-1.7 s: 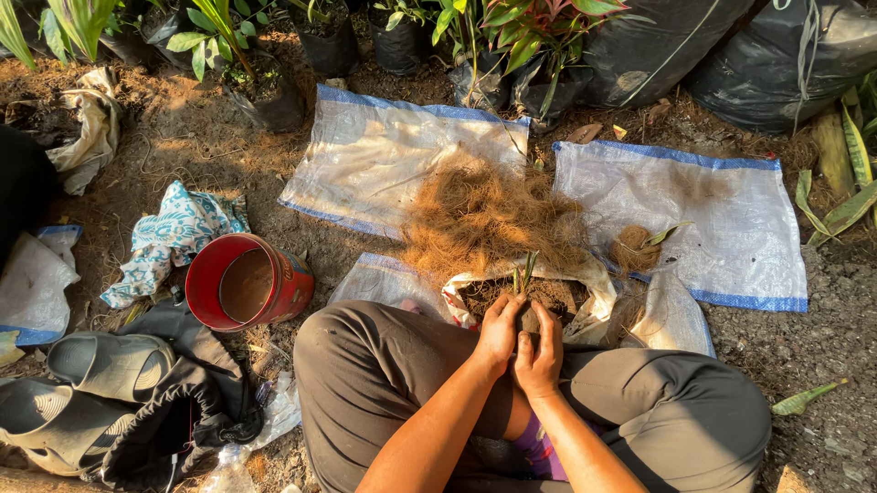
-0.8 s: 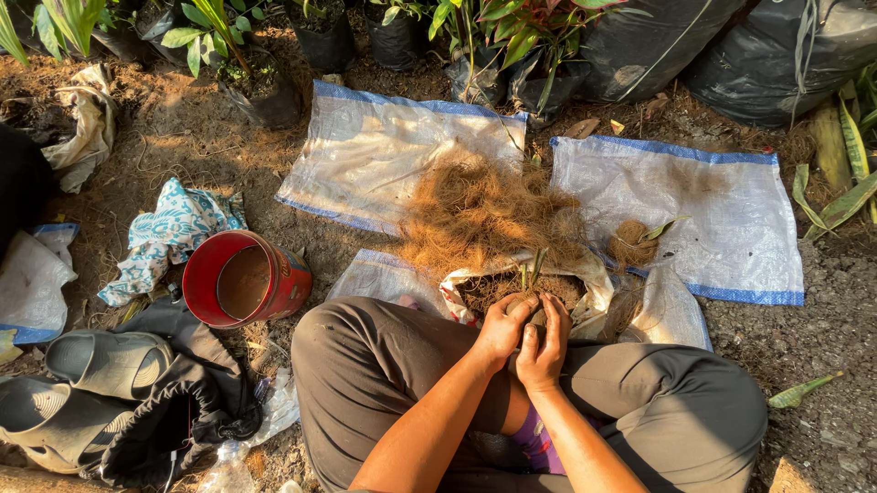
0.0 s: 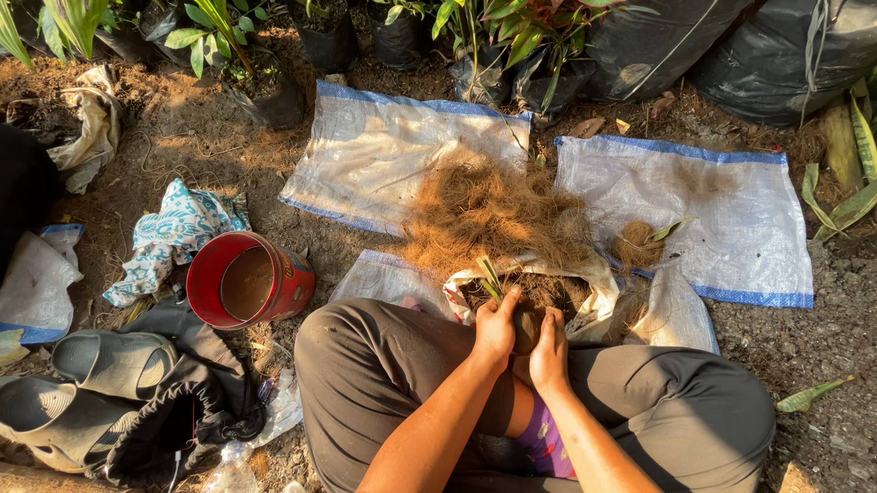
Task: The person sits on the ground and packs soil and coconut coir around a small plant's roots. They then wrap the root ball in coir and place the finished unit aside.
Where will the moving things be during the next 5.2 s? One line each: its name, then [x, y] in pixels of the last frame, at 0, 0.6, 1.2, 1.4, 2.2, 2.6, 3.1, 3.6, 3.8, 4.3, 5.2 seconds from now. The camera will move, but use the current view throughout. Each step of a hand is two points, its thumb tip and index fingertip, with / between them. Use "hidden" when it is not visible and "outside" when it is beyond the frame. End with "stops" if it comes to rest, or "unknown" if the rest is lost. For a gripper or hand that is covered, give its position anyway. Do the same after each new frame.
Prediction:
left hand: [514, 290]/[523, 298] [545, 306]/[525, 300] [537, 310]/[514, 301] [539, 308]/[507, 296] [549, 319]/[533, 300] [549, 320]/[530, 302] [535, 300]/[501, 286] [546, 327]/[527, 309] [549, 326]/[529, 304] [552, 327]/[530, 298] [556, 333]/[547, 310]
right hand: [551, 319]/[537, 317] [559, 309]/[518, 308] [549, 306]/[516, 308] [542, 308]/[506, 309] [555, 315]/[523, 311] [549, 316]/[517, 308] [541, 309]/[508, 309] [561, 305]/[521, 301] [560, 305]/[524, 305] [559, 310]/[529, 304] [555, 320]/[538, 314]

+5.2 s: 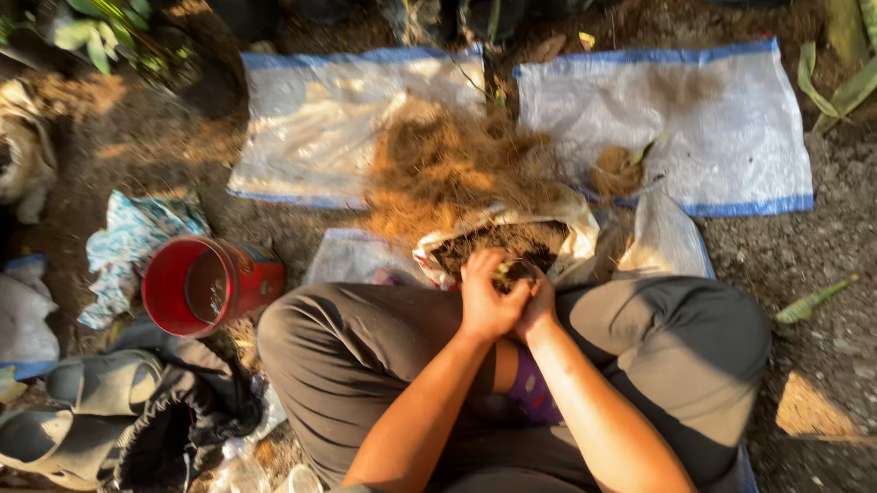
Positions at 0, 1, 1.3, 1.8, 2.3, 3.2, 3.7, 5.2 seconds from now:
small plant with soil root ball: [513, 278] [525, 288] [518, 280] [518, 276] [521, 297] [508, 282] [418, 248] [400, 239]
left hand: [525, 281]/[513, 258] [546, 292]/[535, 271] [534, 280]/[526, 260] [519, 263]/[526, 247] [529, 272]/[533, 263] [518, 284]/[485, 237] [427, 239]/[411, 229] [401, 218]/[377, 220]
right hand: [532, 260]/[513, 257] [532, 265]/[522, 269] [539, 266]/[522, 258] [538, 254]/[518, 255] [545, 274]/[518, 263] [538, 259]/[507, 248] [483, 225]/[483, 220] [466, 217]/[459, 192]

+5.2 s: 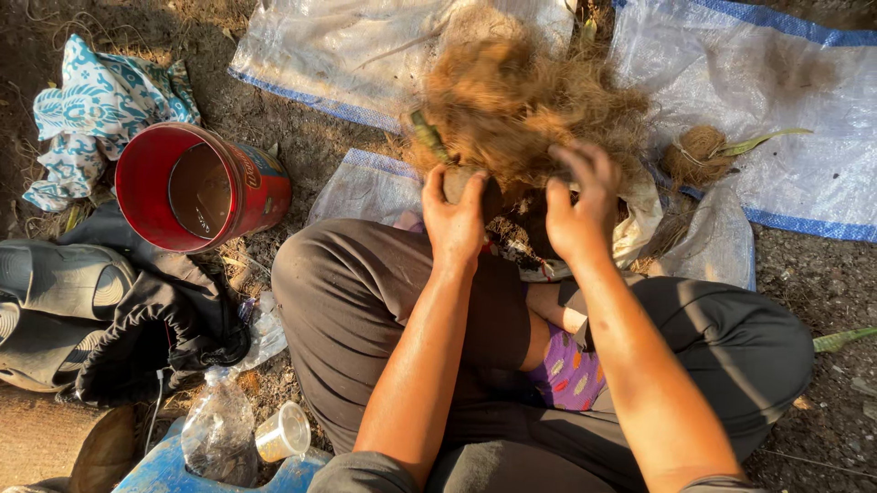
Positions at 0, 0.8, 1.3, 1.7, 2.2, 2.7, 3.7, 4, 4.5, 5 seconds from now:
small plant with soil root ball: [469, 193] [478, 176] [468, 180] [562, 235] [566, 237] [580, 236] [580, 250] [578, 253] [588, 263] [590, 260]
tuft of brown coconut coir: hidden [495, 82] [599, 130] [581, 241] [594, 244] [587, 241] [591, 245] [600, 268] [599, 273] [587, 270]
left hand: [480, 170]/[442, 163] [490, 165]/[452, 138] [480, 170]/[445, 157] [583, 260]/[539, 180] [545, 219]/[527, 190] [565, 224]/[545, 188] [548, 229]/[551, 201] [545, 225]/[550, 204] [564, 229]/[549, 199] [553, 230]/[552, 204]
right hand: [555, 185]/[555, 153] [497, 89]/[495, 81] [619, 173]/[640, 144] [589, 273]/[595, 248] [617, 265]/[639, 262] [606, 254]/[610, 225] [584, 278]/[630, 245] [604, 289]/[638, 263] [616, 280]/[678, 261] [621, 262]/[634, 251]

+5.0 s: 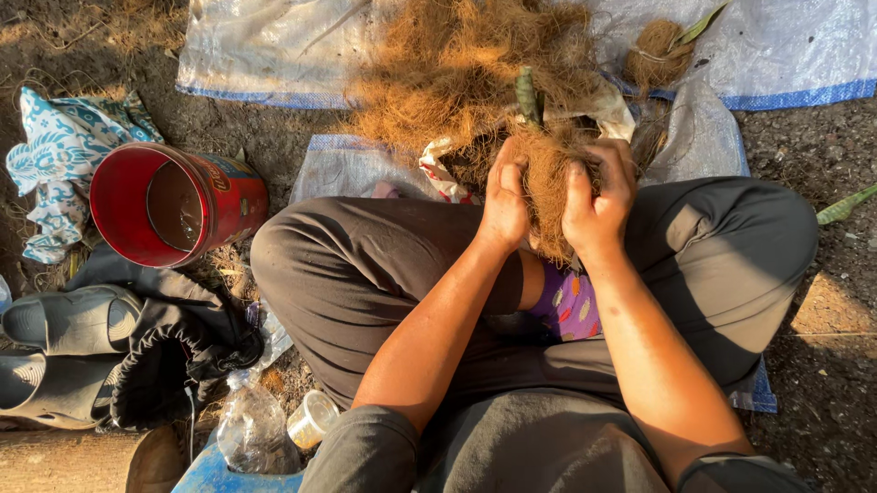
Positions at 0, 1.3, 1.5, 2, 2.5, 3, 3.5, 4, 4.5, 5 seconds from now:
small plant with soil root ball: [551, 178] [547, 183] [555, 182] [624, 156] [583, 201] [588, 196] [524, 168] [468, 133] [469, 141] [481, 142]
tuft of brown coconut coir: hidden hidden hidden hidden hidden hidden hidden hidden [544, 53] [574, 46]
left hand: [512, 160]/[510, 139] [525, 173]/[521, 150] [530, 175]/[537, 155] [569, 169]/[568, 168] [584, 196]/[576, 169] [557, 174]/[522, 135] [534, 158]/[511, 132] [450, 112]/[442, 106] [459, 114]/[448, 113] [471, 120]/[437, 124]
right hand: [573, 165]/[584, 152] [572, 178]/[571, 150] [559, 192]/[566, 172] [637, 150]/[674, 139] [604, 179]/[605, 160] [608, 169]/[622, 145] [575, 134]/[562, 111] [530, 109]/[550, 47] [563, 73]/[573, 63] [572, 56]/[619, 14]

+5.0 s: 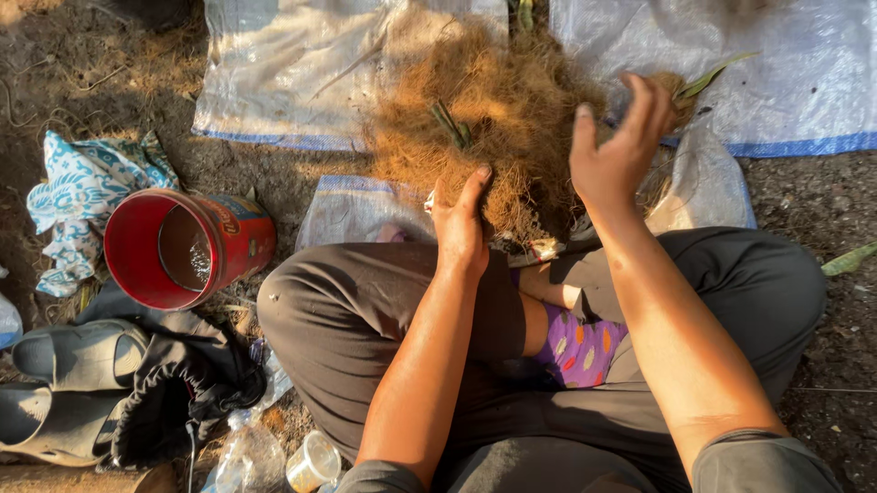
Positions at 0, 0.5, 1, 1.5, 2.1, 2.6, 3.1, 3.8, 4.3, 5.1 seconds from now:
small plant with soil root ball: [491, 192] [498, 186] [501, 189] [515, 218] [523, 225] [520, 215] [520, 227] [517, 231] [510, 227] [577, 246]
tuft of brown coconut coir: [582, 103] [607, 54] [541, 136] [543, 162] [543, 172] [547, 174] hidden hidden hidden hidden
left hand: [481, 175]/[448, 171] [490, 172]/[456, 168] [483, 170]/[472, 155] [496, 195]/[512, 178] [491, 198]/[492, 175] [476, 185]/[483, 169] [501, 195]/[506, 180] [514, 209]/[522, 199] [487, 213]/[498, 200] [593, 242]/[590, 213]
right hand: [581, 112]/[627, 75] [631, 58]/[649, 44] [573, 190]/[575, 146] [547, 202]/[548, 165] [518, 242]/[532, 181] [504, 240]/[531, 182] [502, 247]/[555, 159] [554, 204]/[531, 196] [491, 249]/[534, 191] [604, 207]/[580, 200]

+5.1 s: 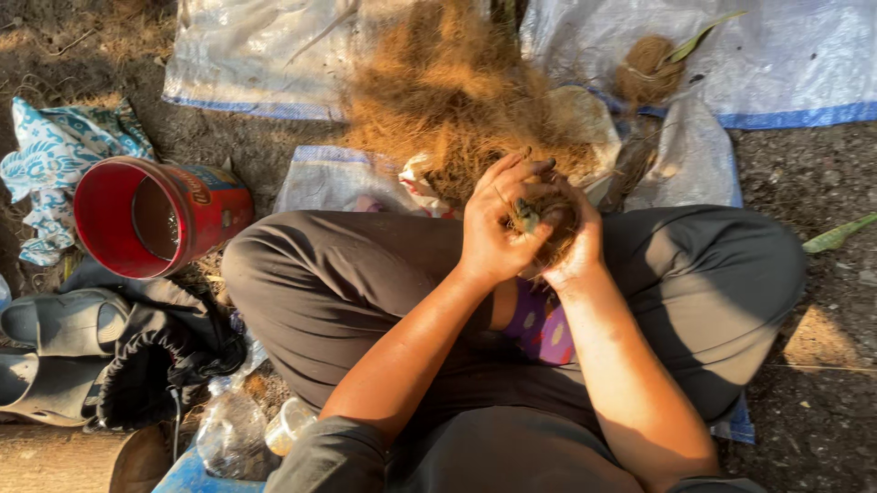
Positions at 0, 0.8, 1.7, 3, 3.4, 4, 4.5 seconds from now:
small plant with soil root ball: [541, 222] [545, 214] [516, 212] [522, 222] [521, 214] [510, 207] [541, 198]
left hand: [553, 218]/[550, 187] [570, 226]/[568, 195] [527, 213]/[517, 178] [538, 225]/[519, 196] [533, 221]/[517, 194] [508, 187]/[499, 171] [534, 190]/[529, 146]
right hand: [573, 181]/[549, 175] [567, 183]/[545, 178] [545, 180]/[518, 169] [539, 172]/[514, 173] [538, 170]/[511, 174] [551, 173]/[513, 171] [577, 179]/[543, 163]

